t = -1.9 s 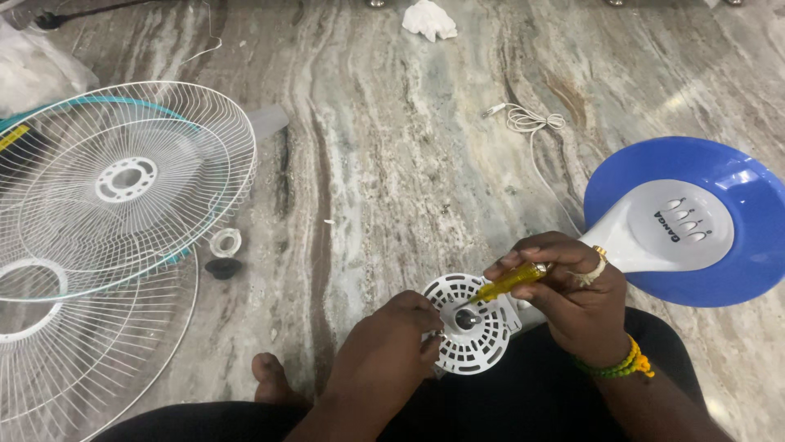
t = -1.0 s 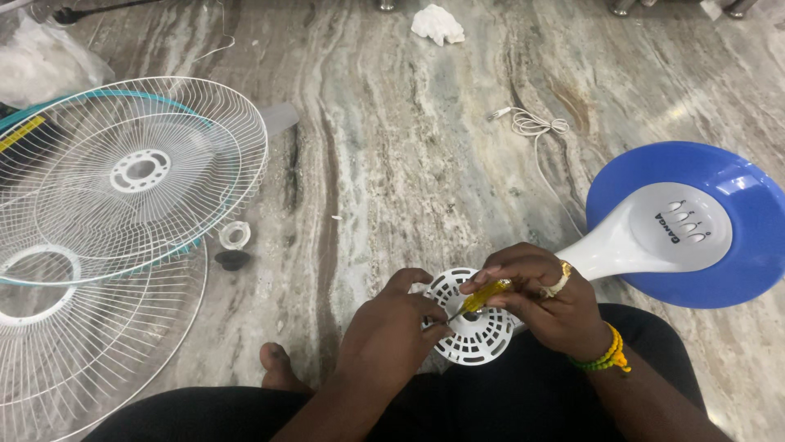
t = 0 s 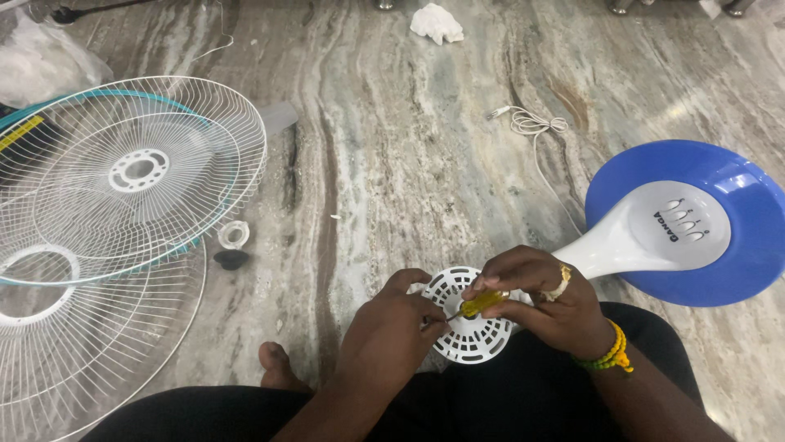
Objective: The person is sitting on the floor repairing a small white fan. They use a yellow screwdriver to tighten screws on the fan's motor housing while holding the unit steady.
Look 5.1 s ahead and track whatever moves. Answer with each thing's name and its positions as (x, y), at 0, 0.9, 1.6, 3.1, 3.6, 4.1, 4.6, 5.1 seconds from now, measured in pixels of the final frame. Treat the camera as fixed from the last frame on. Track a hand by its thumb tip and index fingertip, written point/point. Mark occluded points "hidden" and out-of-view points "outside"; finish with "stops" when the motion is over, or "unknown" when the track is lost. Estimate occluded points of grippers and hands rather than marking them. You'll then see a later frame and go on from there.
yellow screwdriver: (480, 303) (480, 301) (480, 306) (530, 252) stops
left hand: (443, 332)/(441, 319) (446, 331)/(445, 308) (446, 331)/(441, 316) (446, 321)/(445, 311) (447, 316)/(444, 307) (450, 327)/(443, 312) stops
right hand: (489, 313)/(490, 283) (485, 321)/(497, 279) (488, 330)/(496, 290) (552, 248)/(576, 222) (549, 250)/(574, 224) stops

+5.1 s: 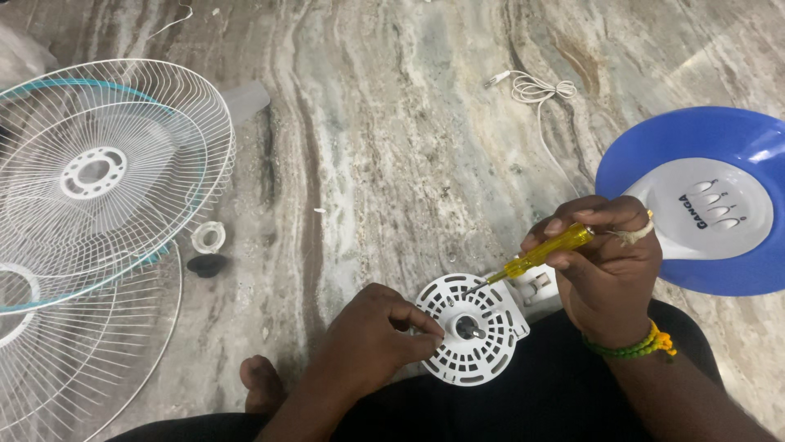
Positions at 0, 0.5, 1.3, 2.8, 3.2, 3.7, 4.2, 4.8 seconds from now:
right hand: (552, 259)/(578, 226) (548, 260)/(577, 226) (549, 259)/(578, 225) (530, 265)/(556, 229) (535, 265)/(562, 226) stops

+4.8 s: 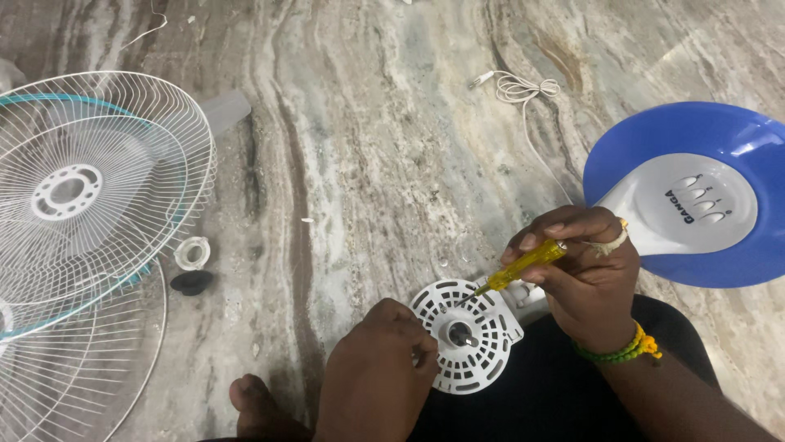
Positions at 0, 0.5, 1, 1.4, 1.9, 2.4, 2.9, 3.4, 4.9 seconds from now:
yellow screwdriver: (516, 266) (519, 267) (511, 271) (504, 287) (489, 334) (486, 346) (476, 346) stops
right hand: (526, 274)/(550, 237) (527, 274)/(552, 236) (521, 276)/(545, 239) (510, 294)/(536, 256) (503, 349)/(516, 317) (499, 359)/(505, 328) (481, 359)/(491, 331) (486, 363)/(495, 338) (494, 357)/(495, 340)

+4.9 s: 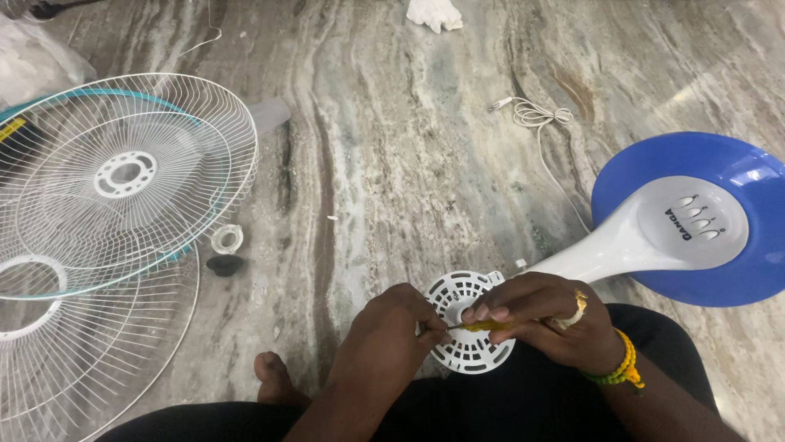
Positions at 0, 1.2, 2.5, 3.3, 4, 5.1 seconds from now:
yellow screwdriver: (483, 325) (484, 321) (478, 320) (477, 322) (525, 282) (492, 245)
left hand: (440, 344)/(439, 338) (446, 344)/(440, 329) (448, 347)/(452, 320) (450, 340)/(446, 325) (441, 327)/(439, 307) (453, 376)/(402, 262)
right hand: (500, 337)/(501, 318) (478, 348)/(506, 300) (495, 329)/(512, 298) (495, 337)/(505, 314) (562, 281)/(580, 260) (468, 266)/(452, 248)

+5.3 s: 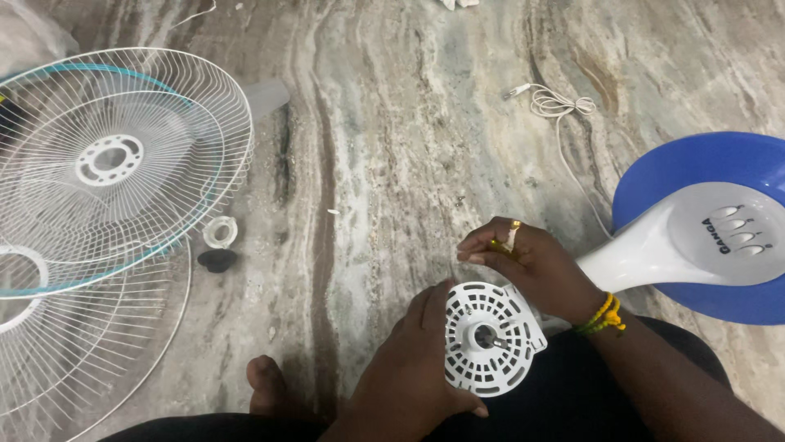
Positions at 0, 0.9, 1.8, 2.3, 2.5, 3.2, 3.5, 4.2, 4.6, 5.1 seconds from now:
yellow screwdriver: (500, 247) (495, 251) (510, 256) hidden hidden hidden hidden hidden (619, 264) (478, 286)
white fan body with blue base: (483, 339) (492, 339) (489, 332) (486, 335) (483, 336) (478, 322) (476, 329) (492, 352) (487, 359) (481, 363)
small metal screw: (464, 266) (464, 265) (464, 264) hidden hidden hidden hidden hidden (562, 260) (442, 334)
left hand: (490, 417)/(453, 276) (490, 413)/(467, 284) (487, 405)/(462, 275) (478, 401)/(423, 297) (489, 384)/(474, 352) (481, 338)/(467, 320) (500, 341)/(488, 321) (523, 384)/(521, 337) (514, 398)/(529, 358) (514, 397)/(500, 369)
right hand: (472, 262)/(463, 254) (479, 264)/(467, 262) (480, 268)/(470, 259) (514, 244)/(502, 239) (504, 259)/(499, 258) (503, 273)/(504, 277) (505, 275)/(502, 281) (572, 334)/(556, 330) (580, 265)/(570, 260) (450, 328)/(444, 315)

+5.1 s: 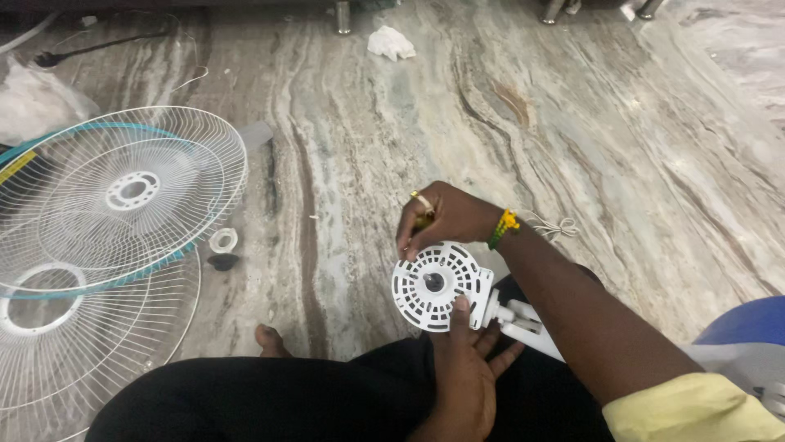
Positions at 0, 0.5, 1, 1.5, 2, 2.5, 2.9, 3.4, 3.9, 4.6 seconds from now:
yellow screwdriver: (423, 221) (474, 214) hidden hidden hidden hidden hidden hidden hidden (556, 198)
white fan body with blue base: (437, 286) (471, 294) (497, 290) (501, 287) (500, 292) (500, 280) (507, 262) (510, 263) (509, 262) (501, 254)
small metal screw: (402, 260) (452, 241) (503, 225) (489, 245) (468, 251) hidden hidden hidden hidden (515, 221)
left hand: (458, 295)/(455, 297) (500, 309)/(481, 303) (518, 320)/(413, 285) (528, 323)/(443, 262) (522, 326)/(444, 266) (524, 316)/(447, 254) (532, 297)/(454, 238) (538, 295)/(455, 246) (533, 296)/(454, 244) (520, 291)/(454, 228)
right hand: (407, 254)/(402, 246) (450, 254)/(451, 240) (504, 235)/(508, 217) (491, 251)/(493, 236) (478, 254)/(479, 248) (479, 256)/(489, 247) (490, 243)/(493, 237) (491, 240)/(495, 236) (491, 238)/(485, 234) (528, 228)/(528, 218)

